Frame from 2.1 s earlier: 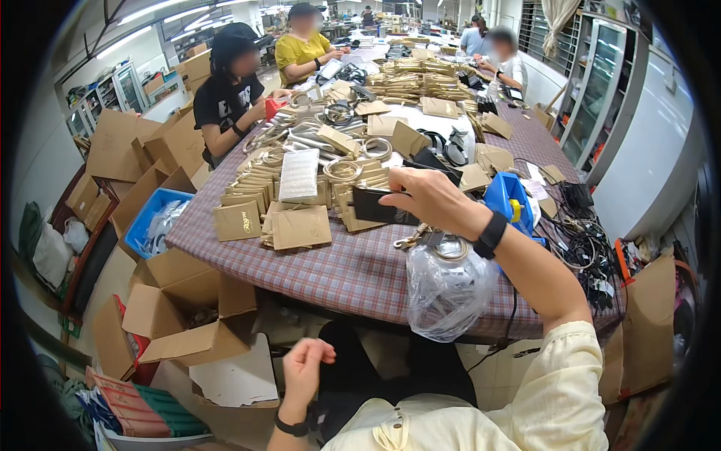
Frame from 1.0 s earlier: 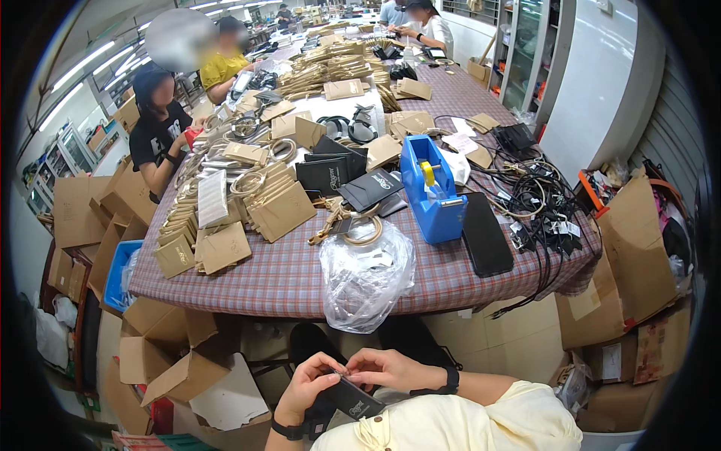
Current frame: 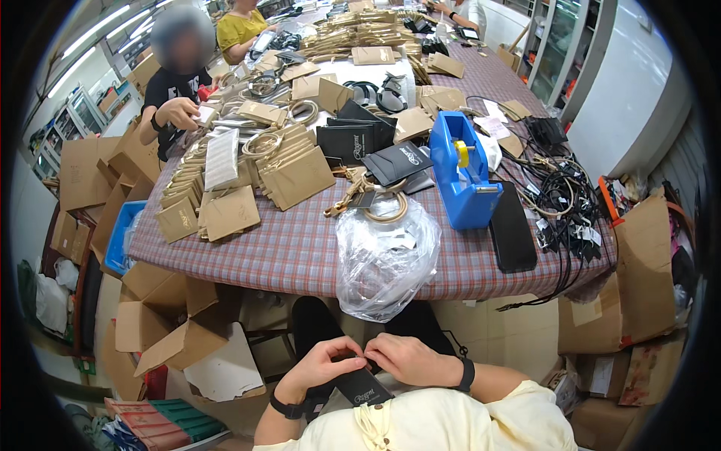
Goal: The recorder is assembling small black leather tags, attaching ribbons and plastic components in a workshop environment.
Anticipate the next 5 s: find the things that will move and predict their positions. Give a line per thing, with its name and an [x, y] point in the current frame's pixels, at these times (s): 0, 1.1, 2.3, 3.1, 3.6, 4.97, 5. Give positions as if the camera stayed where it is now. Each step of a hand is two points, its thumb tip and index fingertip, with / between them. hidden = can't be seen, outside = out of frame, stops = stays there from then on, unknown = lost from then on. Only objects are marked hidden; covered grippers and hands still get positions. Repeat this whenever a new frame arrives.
black leather zip card holder: [359, 387] [363, 389] [361, 380] [353, 380] [352, 379] stops
small white wrapping paper: hidden [408, 204] [363, 340] [364, 347] [363, 346] [355, 345] [354, 345]
left hand: [361, 359]/[362, 356] [367, 359]/[365, 355] [357, 352]/[361, 346] [355, 349]/[356, 345] [356, 346]/[358, 342] [345, 346]/[347, 346] [345, 347]/[348, 347]
right hand: [371, 358]/[371, 352] [407, 243]/[402, 242] [374, 348]/[368, 342] [371, 343]/[363, 338] [368, 343]/[360, 338] [360, 343]/[352, 339] [360, 346]/[352, 341]

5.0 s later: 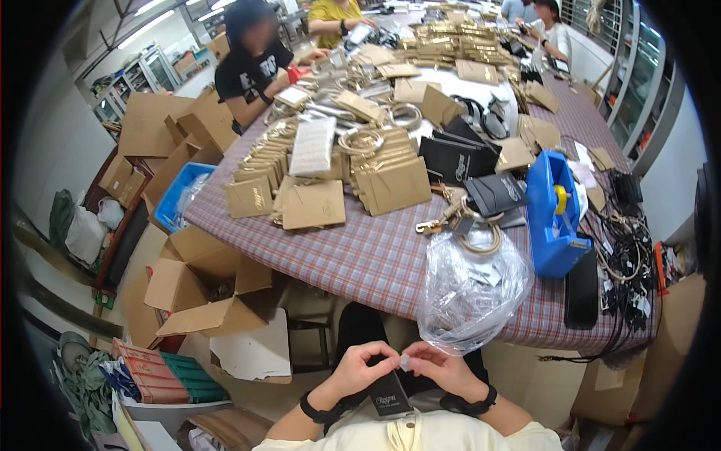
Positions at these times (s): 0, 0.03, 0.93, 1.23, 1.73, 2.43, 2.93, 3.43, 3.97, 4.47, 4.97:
black leather zip card holder: [386, 391] [386, 392] [387, 389] [389, 392] [383, 394] [387, 400] [382, 401] [376, 395] [376, 396] [380, 389] [382, 417]
small white wrapping paper: [404, 362] [404, 362] [401, 358] [403, 358] [400, 363] [405, 377] [397, 373] [395, 368] [387, 359] [392, 358] [400, 391]
left hand: [395, 361]/[396, 361] [394, 362]/[396, 362] [399, 364]/[399, 358] [398, 364]/[400, 360] [396, 372]/[398, 368] [404, 380]/[408, 377] [396, 375]/[398, 375] [390, 368]/[393, 367] [385, 362]/[389, 362] [386, 364]/[389, 362] [394, 392]/[395, 389]
right hand: [411, 361]/[403, 356] [410, 364]/[403, 358] [406, 357]/[403, 353] [406, 358]/[404, 353] [401, 363]/[396, 354] [410, 372]/[408, 369] [404, 369]/[399, 366] [395, 357]/[391, 355] [394, 358]/[386, 357] [409, 355]/[401, 355] [408, 387]/[402, 382]

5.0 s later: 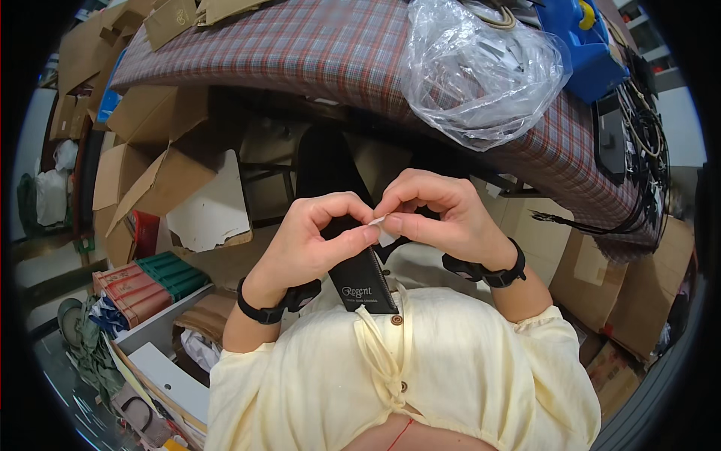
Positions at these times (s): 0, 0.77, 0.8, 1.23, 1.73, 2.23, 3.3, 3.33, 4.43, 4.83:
black leather zip card holder: [358, 274] [353, 263] [353, 262] [356, 255] [355, 228] [363, 218] [377, 263] [378, 262] [378, 250] [387, 246]
small white wrapping paper: [382, 230] [375, 226] [376, 225] [377, 216] [374, 203] [379, 193] [403, 210] [404, 208] [384, 212] [403, 213]
left hand: [372, 233]/[374, 227] [356, 212]/[367, 219] [357, 211]/[368, 219] [361, 214]/[364, 214] [361, 205]/[363, 199] [368, 196]/[367, 190] [397, 226]/[392, 184] [394, 225]/[387, 184] [381, 223]/[379, 216] [391, 195]/[398, 208]
right hand: [393, 223]/[384, 214] [391, 219]/[380, 218] [391, 219]/[380, 218] [390, 190]/[374, 185] [381, 191]/[376, 189] [389, 190]/[384, 172] [415, 204]/[410, 198] [413, 206]/[407, 199] [394, 216]/[388, 207] [413, 215]/[409, 207]

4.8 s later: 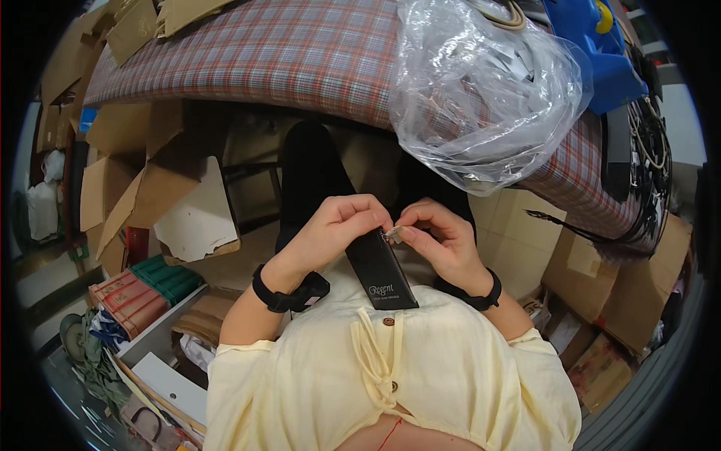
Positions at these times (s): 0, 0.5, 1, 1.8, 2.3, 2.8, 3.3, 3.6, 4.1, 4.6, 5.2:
black leather zip card holder: [377, 268] [375, 271] [371, 275] [370, 273] [368, 275] stops
small white wrapping paper: [393, 233] [396, 236] [386, 236] [383, 236] [383, 234] [381, 236] [379, 236] [381, 235] [377, 233] stops
left hand: [380, 214]/[388, 227] [386, 246]/[385, 236] [381, 247]/[377, 238] [374, 239]/[373, 230] [371, 241]/[371, 236] [370, 245]/[369, 234] [367, 245]/[368, 237] [370, 243]/[368, 238] [368, 238]/[366, 234] stops
right hand: [404, 235]/[400, 226] [403, 240]/[400, 229] [393, 236]/[393, 231] [388, 236]/[385, 233] [388, 239]/[382, 235] [388, 241]/[382, 235] [386, 242]/[380, 233] [387, 241]/[388, 235] [383, 241]/[377, 236] [382, 240]/[378, 238] [395, 240]/[388, 221]

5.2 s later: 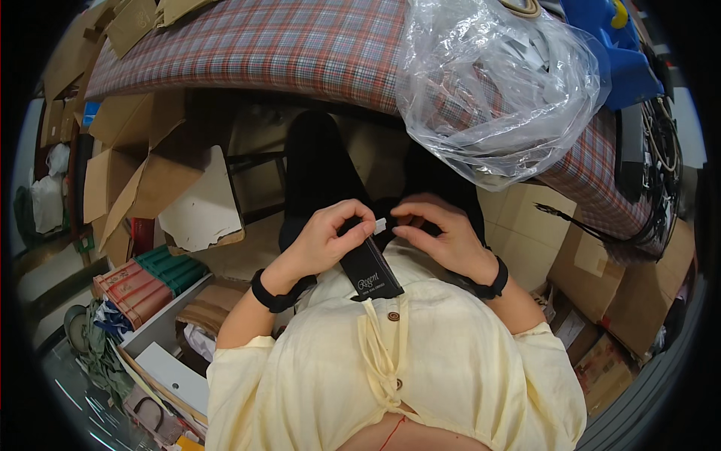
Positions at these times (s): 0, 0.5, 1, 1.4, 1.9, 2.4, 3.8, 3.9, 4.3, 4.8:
black leather zip card holder: [367, 267] [369, 270] [367, 272] [368, 270] [368, 261] [365, 241] [404, 273] [402, 264] [382, 267] [385, 298]
small white wrapping paper: [380, 225] [383, 230] [379, 232] [378, 225] [378, 217] [374, 188] [405, 203] [404, 199] [393, 210] [413, 235]
piece of clear tape: hidden hidden hidden hidden hidden [627, 48] [406, 203] [406, 199] [395, 210] [415, 235]
left hand: [369, 227]/[368, 226] [375, 231]/[377, 230] [373, 235]/[375, 236] [371, 232]/[372, 233] [368, 218]/[373, 218] [362, 191]/[369, 193] [388, 218]/[392, 217] [389, 218]/[390, 213] [375, 209]/[383, 210] [397, 227]/[402, 230]
right hand: [400, 233]/[393, 213] [391, 239]/[386, 227] [386, 231]/[383, 229] [384, 229]/[384, 226] [654, 126]/[644, 118] [640, 59]/[635, 58] [404, 217]/[412, 215] [404, 215]/[412, 210] [400, 222]/[401, 209] [422, 220]/[424, 215]

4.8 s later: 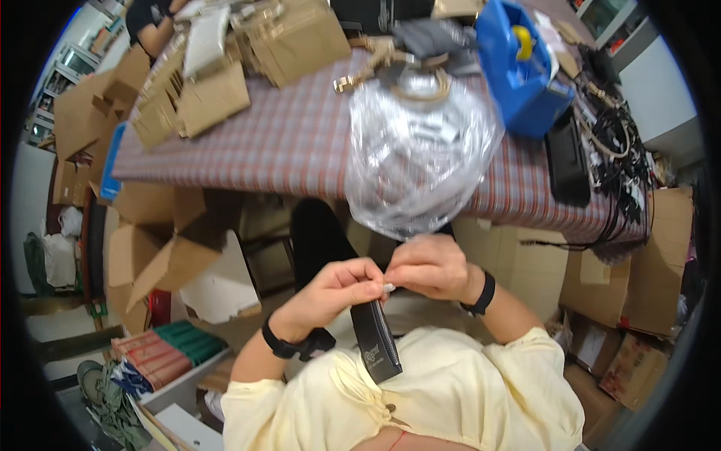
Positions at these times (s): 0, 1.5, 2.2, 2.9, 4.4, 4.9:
black leather zip card holder: [374, 336] [355, 346] [360, 340] [366, 345] [366, 316] [341, 301]
left hand: [376, 283]/[381, 286] [373, 292]/[380, 300] [368, 282]/[376, 287] [373, 290]/[377, 294] [373, 304]/[372, 294] [340, 285]/[342, 279]
right hand: [394, 277]/[393, 272] [406, 300]/[386, 297] [394, 286]/[390, 276] [388, 298]/[384, 283] [420, 5]/[423, 2] outside

